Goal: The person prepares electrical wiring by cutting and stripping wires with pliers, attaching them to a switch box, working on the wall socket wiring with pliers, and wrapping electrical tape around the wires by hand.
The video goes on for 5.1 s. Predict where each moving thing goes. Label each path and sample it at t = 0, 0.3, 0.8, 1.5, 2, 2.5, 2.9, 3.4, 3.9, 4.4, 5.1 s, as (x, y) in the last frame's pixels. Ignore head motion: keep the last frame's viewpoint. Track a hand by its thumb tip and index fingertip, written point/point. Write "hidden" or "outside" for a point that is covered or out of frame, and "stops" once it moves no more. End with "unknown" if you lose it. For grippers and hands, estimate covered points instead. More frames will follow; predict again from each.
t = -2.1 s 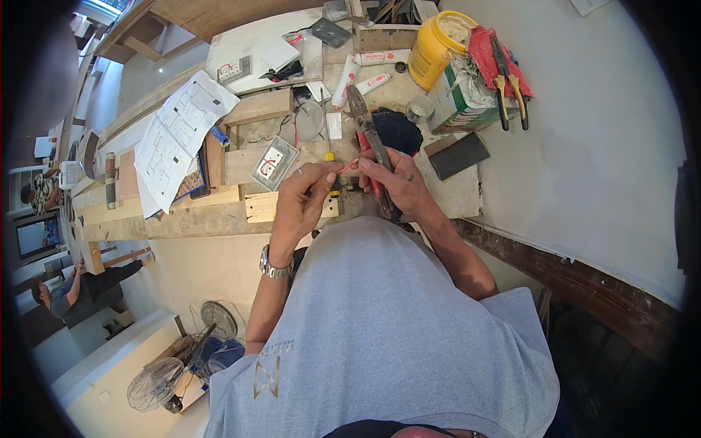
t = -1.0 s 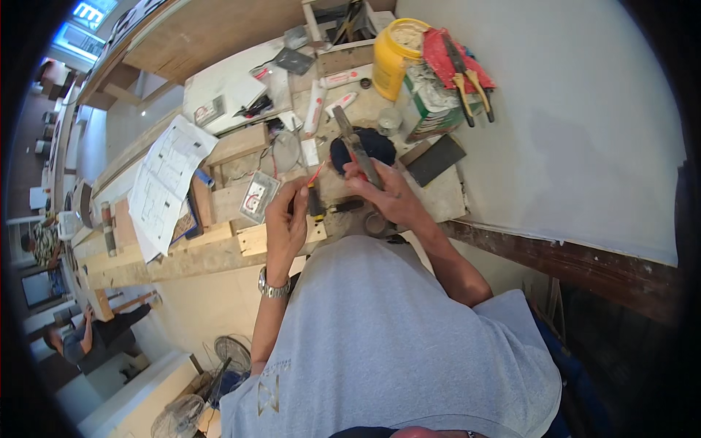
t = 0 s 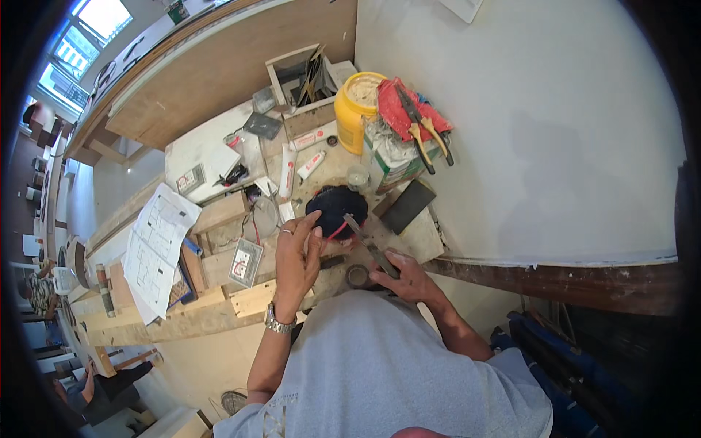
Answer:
red-handled combination pliers: (370, 246) (400, 252) (406, 248) (404, 242) (404, 242) (405, 241) (407, 240) (411, 237) (404, 241) (404, 251) (414, 239)
red wire: (336, 232) (346, 238) (361, 246) (358, 236) (358, 238) (359, 246) (360, 241) (366, 233) (361, 241) (365, 239) (370, 236)
left hand: (319, 230)/(319, 214) (391, 180)/(388, 159) (330, 111)/(344, 87) (331, 108)/(354, 102) (332, 105)/(333, 86) (364, 70)/(371, 85) (355, 84)/(358, 90) (345, 95)/(343, 87) (353, 92)/(349, 91) (401, 82)/(397, 94) (394, 77)/(366, 77)
right hand: (372, 277)/(378, 268) (397, 277)/(398, 273) (406, 272)/(406, 271) (403, 266)/(402, 264) (402, 265)/(402, 263) (404, 268)/(404, 266) (403, 266)/(405, 265) (406, 260)/(408, 259) (404, 265)/(405, 264) (397, 269)/(398, 267) (412, 256)/(413, 255)

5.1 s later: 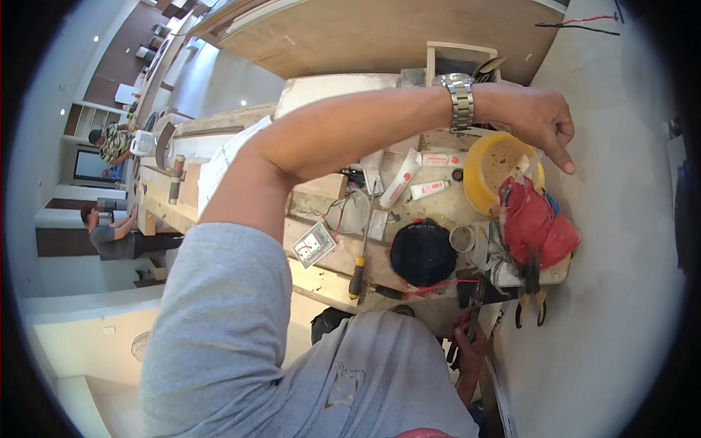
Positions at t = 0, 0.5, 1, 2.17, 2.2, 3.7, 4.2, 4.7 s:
red-handled combination pliers: (471, 318) (451, 323) (459, 327) (381, 320) (380, 318) (381, 317) (382, 319) (370, 323)
red wire: (438, 287) (425, 285) hidden (360, 291) (359, 289) (363, 278) (360, 274) (357, 270)
yellow plastic bucket: (502, 173) (493, 185) (370, 146) (151, 223) (151, 223) (167, 229) (168, 232) (163, 229)
red cloth rag bundle: (535, 224) (523, 238) (508, 201) (200, 206) (202, 205) (207, 202) stops
left hand: (565, 179)/(535, 153) (523, 162)/(505, 141) (298, 74)/(286, 82) (115, 205)/(114, 211) (117, 205)/(116, 211) (143, 207)/(141, 207) (140, 205)/(140, 204) (137, 216)/(132, 205)
right hand: (457, 331)/(459, 329) (440, 329)/(446, 324) (444, 334)/(449, 330) (376, 329)/(384, 323) (375, 328)/(383, 323) (375, 325)/(383, 318) (375, 329)/(383, 321) (365, 325)/(372, 316)

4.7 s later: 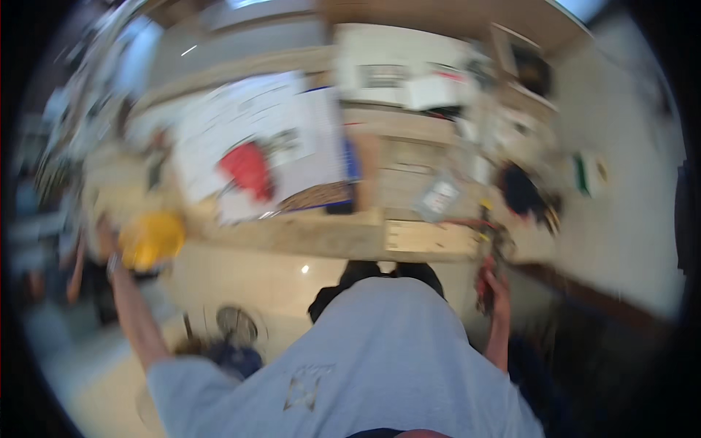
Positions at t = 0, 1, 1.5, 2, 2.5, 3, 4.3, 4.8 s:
red-handled combination pliers: (487, 268) (500, 266) (526, 263) (544, 250) (540, 252) (534, 271) (548, 258) (557, 233)
red wire: (458, 222) (473, 214) (503, 219) (516, 216) (517, 212) hidden (518, 225) (538, 172)
yellow-handled long-nose pliers: (550, 216) (550, 216) (550, 216) (550, 216) (550, 216) (555, 214) (499, 244) (500, 233)
yellow plastic bucket: (151, 241) (168, 229) (97, 190) stops
left hand: (112, 230)/(103, 215) (141, 219)/(129, 214) (431, 226)/(430, 210) (478, 217)/(464, 204) (465, 212)/(457, 205) (564, 230)/(561, 212) (517, 270)/(512, 254) (511, 260)/(507, 254)
right hand: (487, 271)/(483, 263) (493, 275)/(488, 274) (520, 276)/(513, 276) (541, 266)/(535, 268) (537, 266)/(529, 267) (529, 289)/(523, 290) (544, 275)/(540, 274) (551, 242)/(547, 242)

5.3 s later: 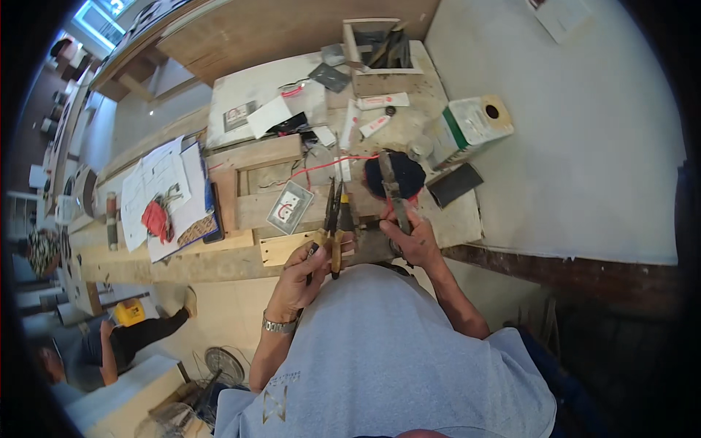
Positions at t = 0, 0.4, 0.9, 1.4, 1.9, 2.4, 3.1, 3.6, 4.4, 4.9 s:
red-handled combination pliers: (393, 193) (401, 198) (413, 194) (415, 222) (415, 200) (426, 203) (421, 200) (388, 187) (360, 203) (356, 174)
red wire: (332, 163) (347, 165) (364, 158) (373, 151) (372, 128) (388, 141) (383, 139) (342, 140) (313, 150) (312, 135)
yellow-handled long-nose pliers: (329, 232) (348, 224) (349, 220) (393, 234) (407, 215) (418, 222) (411, 223) (383, 221) (344, 230) (346, 204)
round translucent plastic lid: (319, 165) (319, 165) (319, 165) (319, 165) (319, 165) (324, 150) (211, 179) (123, 307) (95, 291) hidden
left hand: (324, 250)/(343, 236) (336, 235)/(357, 229) (345, 233)/(361, 229) (401, 263)/(396, 240) (331, 197)/(327, 192) (329, 167)/(325, 166) (205, 208)/(208, 209) (132, 319)/(133, 316) (151, 287)/(151, 282) (349, 255)/(342, 207)
right hand: (385, 225)/(390, 222) (389, 232)/(396, 225) (398, 225)/(404, 227) (412, 216)/(405, 214) (415, 201)/(404, 205) (423, 213)/(414, 215) (419, 208)/(411, 209) (391, 206)/(383, 203) (343, 218)/(343, 220) (338, 205)/(341, 211)

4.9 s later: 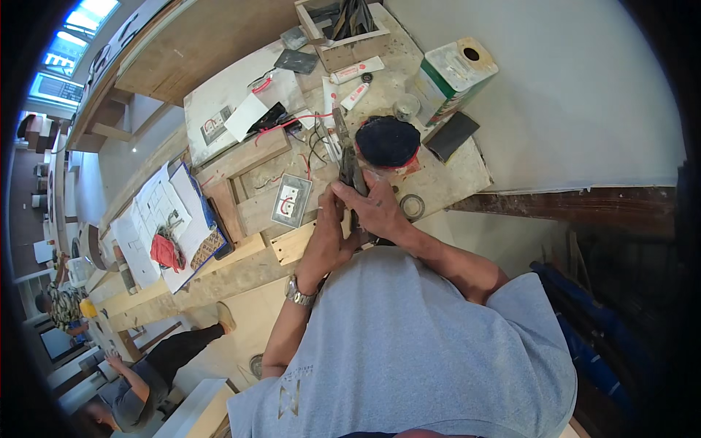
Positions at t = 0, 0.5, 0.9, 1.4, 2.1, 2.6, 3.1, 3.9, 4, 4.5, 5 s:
red-handled combination pliers: (346, 148) (379, 140) (382, 142) (387, 147) (377, 163) stops
red wire: (291, 120) (327, 115) (327, 126) (331, 133) (329, 152) (341, 156) (335, 157) (333, 157) (334, 154) (339, 155) (336, 162)
yellow-handled long-nose pliers: (345, 181) (335, 189) (345, 193) (353, 191) (354, 183) (357, 184) (362, 189) stops
left hand: (361, 232)/(341, 185) (352, 211)/(336, 187) (358, 217)/(344, 195) (357, 221)/(360, 190) (358, 208)/(365, 184) (358, 211)/(364, 188) (370, 217)/(373, 192) (363, 196)/(370, 188) (365, 195)/(372, 188) (371, 200)/(371, 180) (372, 210)/(370, 185)
right hand: (336, 184)/(342, 189) (376, 174)/(374, 164) (383, 176)/(384, 166) (388, 179)/(389, 169) (389, 192)/(392, 174) (385, 189)/(388, 162) stops

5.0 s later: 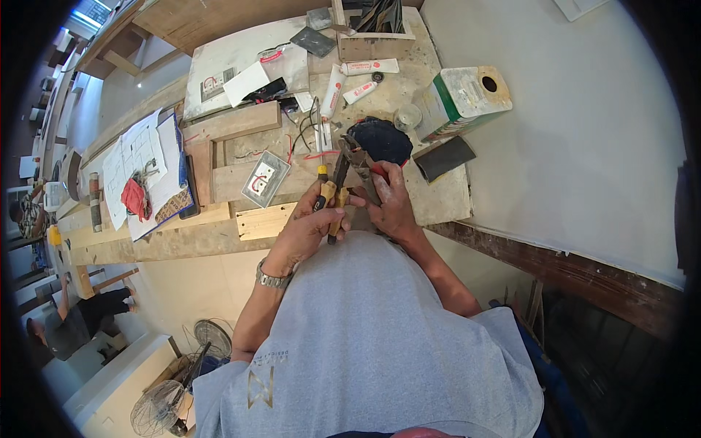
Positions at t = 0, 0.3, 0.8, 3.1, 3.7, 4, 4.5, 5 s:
red-handled combination pliers: (363, 166) (363, 163) (362, 168) (394, 164) (400, 162) (384, 134) (363, 138) (387, 169)
red wire: (319, 154) (317, 155) (320, 157) (356, 152) (348, 150) (323, 148) (312, 153) (299, 163)
yellow-handled long-nose pliers: (334, 189) (332, 190) (337, 188) (355, 188) (359, 201) (337, 192) (321, 192) (312, 196)
left hand: (339, 212)/(345, 187) (336, 210)/(341, 190) (344, 208)/(346, 192) (352, 206)/(341, 180) (364, 217)/(352, 186) (348, 213)/(338, 183) (328, 211)/(325, 180) (316, 216)/(319, 183)
right hand: (364, 194)/(371, 174) (363, 188)/(371, 166) (375, 186)/(374, 172) (379, 166)/(375, 169) (386, 163)/(382, 165) (371, 152)/(366, 156) (349, 155)/(346, 159) (369, 189)/(378, 188)

